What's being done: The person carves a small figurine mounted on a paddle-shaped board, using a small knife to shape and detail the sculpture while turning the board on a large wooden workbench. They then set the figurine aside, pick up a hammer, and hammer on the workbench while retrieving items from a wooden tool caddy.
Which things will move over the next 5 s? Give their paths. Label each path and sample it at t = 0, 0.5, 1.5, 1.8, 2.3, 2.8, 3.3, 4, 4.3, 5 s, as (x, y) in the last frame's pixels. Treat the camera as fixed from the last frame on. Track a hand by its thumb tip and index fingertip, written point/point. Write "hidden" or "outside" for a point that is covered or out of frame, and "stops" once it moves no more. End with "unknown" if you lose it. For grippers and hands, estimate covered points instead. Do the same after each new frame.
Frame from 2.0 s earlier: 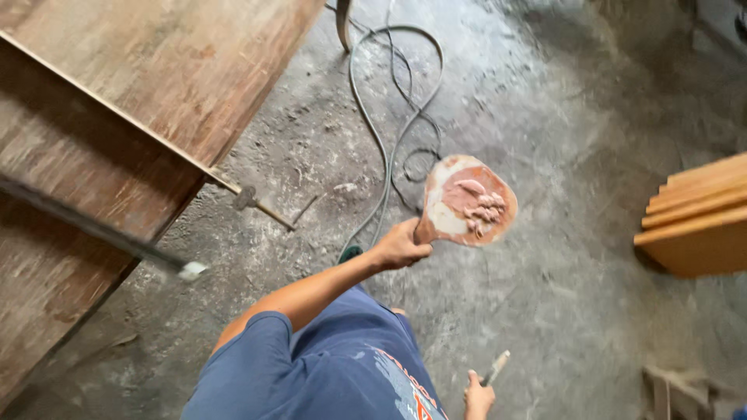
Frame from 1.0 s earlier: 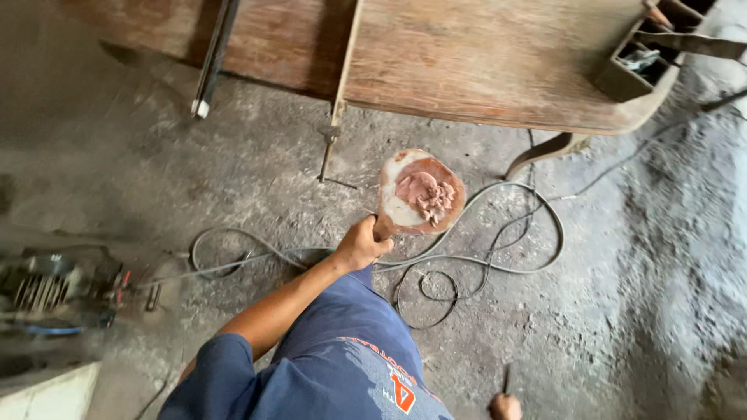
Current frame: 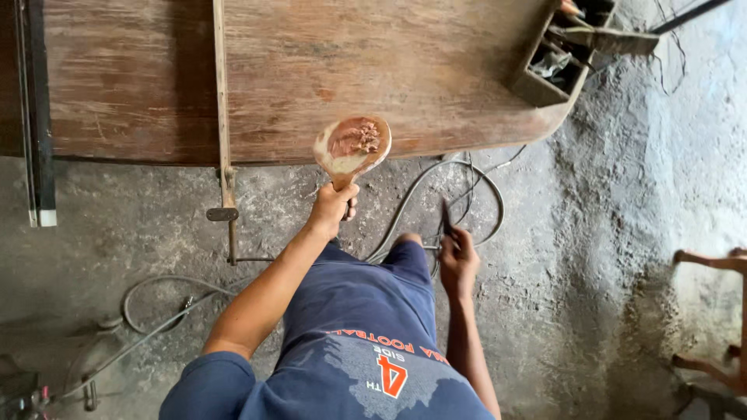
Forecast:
paddle-shaped board with pink putty: (353, 147) (353, 127) (343, 133) (347, 134) stops
small knife with dark handle: (448, 224) (405, 151) (395, 142) (393, 152) (394, 146) (392, 144) (386, 145) (408, 132) (400, 126) (399, 125)
left hand: (355, 188)/(353, 193) (365, 167)/(363, 173) (363, 168)/(362, 178) (363, 171)/(356, 179) (362, 170)/(350, 176) (363, 166)/(349, 171) (362, 168)/(351, 175) (345, 161)/(331, 170) (346, 164)/(329, 172) (343, 166)/(326, 164)
right hand: (445, 238)/(450, 228) (412, 156)/(411, 148) (404, 147)/(401, 142) (402, 156)/(402, 154) (402, 155)/(399, 150) (398, 153)/(396, 149) (399, 155)/(392, 150) (416, 137)/(413, 131) (409, 131)/(406, 126) (408, 129)/(403, 124)

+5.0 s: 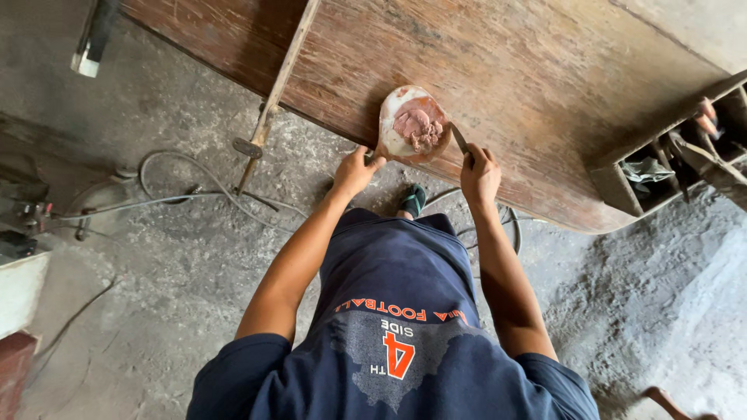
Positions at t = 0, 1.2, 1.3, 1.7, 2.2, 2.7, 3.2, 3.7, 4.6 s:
small knife with dark handle: (462, 145) (460, 133) (451, 147) (457, 163) (449, 172) (450, 151) (461, 149) (447, 164) (451, 161)
right hand: (468, 154)/(467, 146) (469, 147)/(464, 138) (464, 150)/(459, 142) (465, 169)/(462, 160) (457, 176)/(455, 168) (458, 165)/(455, 153) (465, 163)/(462, 153) (457, 171)/(453, 161) (456, 174)/(454, 163)

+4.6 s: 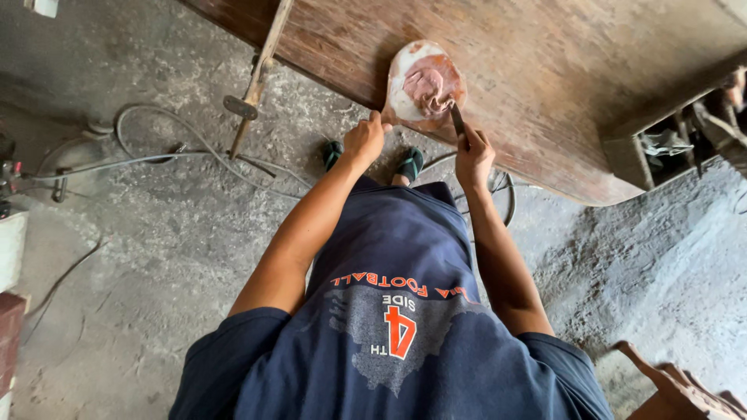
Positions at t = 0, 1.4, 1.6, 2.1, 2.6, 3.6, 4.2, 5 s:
paddle-shaped board with pink putty: (425, 86) (424, 86) (423, 85) (424, 87) (426, 86) (425, 83) (426, 80) (426, 46)
small knife with dark handle: (459, 124) (456, 128) (468, 117) (432, 140) (451, 130) (478, 119) (465, 138) (469, 101)
left hand: (388, 120)/(375, 119) (387, 117)/(376, 117) (388, 119)/(375, 118) (388, 122)/(376, 119) (387, 118)/(378, 118) (392, 114)/(377, 113) (411, 106)/(411, 125) (412, 92)/(414, 126)
right hand: (463, 138)/(461, 126) (464, 143)/(463, 128) (469, 133)/(468, 119) (444, 151)/(439, 137) (461, 139)/(457, 124) (480, 130)/(479, 113) (468, 152)/(472, 144) (465, 124)/(465, 111)

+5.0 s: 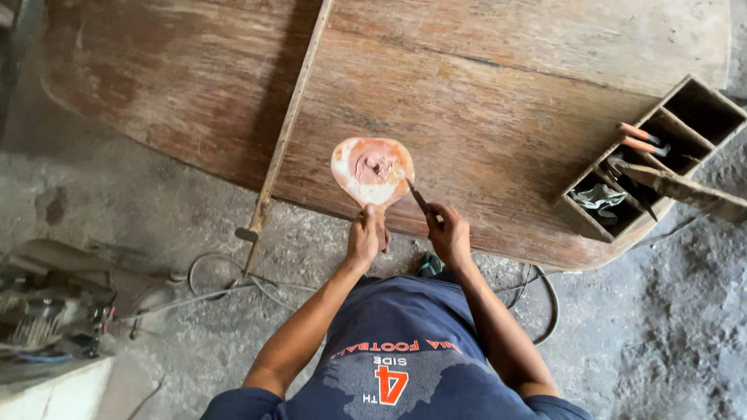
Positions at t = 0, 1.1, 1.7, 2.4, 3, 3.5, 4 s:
paddle-shaped board with pink putty: (372, 173) (363, 187) (382, 167) (330, 156) (352, 162) stops
small knife with dark handle: (421, 203) (391, 221) (410, 212) (428, 233) (393, 226) (391, 219) (398, 196)
left hand: (369, 205)/(380, 230) (360, 209)/(383, 219) (364, 207)/(384, 223) (328, 208)/(350, 222) (346, 218)/(359, 214) (342, 216)/(356, 217) (351, 220)/(357, 225)
right hand: (424, 221)/(421, 211) (400, 246)/(392, 227) (410, 217)/(410, 208) (429, 247)/(429, 240) (402, 238)/(401, 228) (400, 232)/(398, 223) (405, 214)/(405, 202)

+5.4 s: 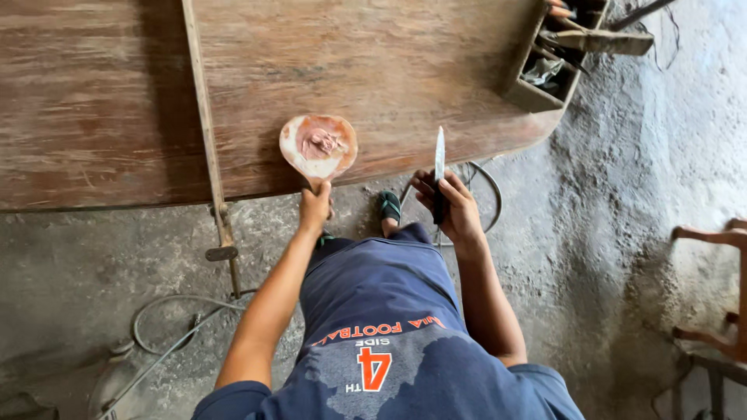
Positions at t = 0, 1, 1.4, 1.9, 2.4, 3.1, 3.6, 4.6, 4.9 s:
paddle-shaped board with pink putty: (319, 147) (302, 147) (302, 147) (298, 143) (309, 250) (359, 409) (322, 414) outside outside
small knife with dark handle: (439, 171) (425, 136) (423, 125) (413, 123) (398, 125) (379, 127) (381, 120) stops
left hand: (328, 178)/(327, 184) (332, 170)/(328, 186) (330, 209)/(318, 219) (345, 174)/(332, 180) (339, 287)/(321, 280) (341, 399)/(333, 401) (333, 409)/(329, 411) (342, 416)/(343, 418) (335, 413)/(338, 414)
right hand: (444, 182)/(434, 172) (417, 145)/(421, 154) (416, 144)/(423, 135) (410, 142)/(420, 130) (400, 148)/(404, 135) (369, 159)/(383, 137) stops

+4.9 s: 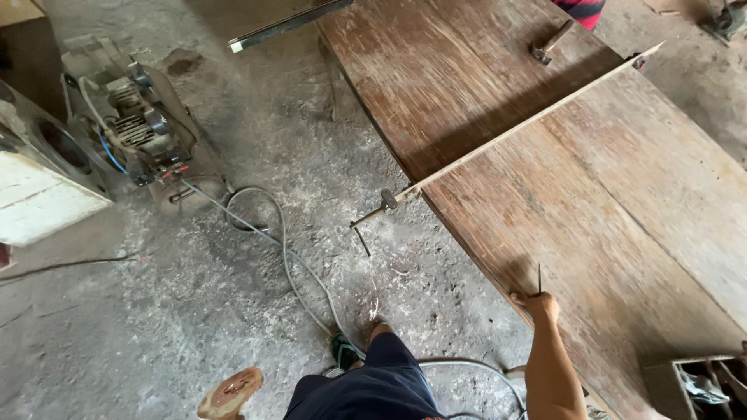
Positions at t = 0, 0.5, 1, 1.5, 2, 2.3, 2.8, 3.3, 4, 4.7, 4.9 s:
paddle-shaped board with pink putty: (230, 394) (230, 389) (233, 400) (231, 407) (229, 399) (227, 386) (226, 350) (251, 308) (296, 279) (302, 281) (304, 282)
left hand: (252, 379)/(248, 386) (250, 380)/(245, 391) (248, 397)/(246, 412) (248, 407)/outside (246, 398)/(246, 419) (247, 397)/(247, 416) (247, 370)/(249, 378) (265, 348)/(261, 356) (297, 332)/(293, 337) (301, 336)/(295, 338) (303, 336)/(296, 338)

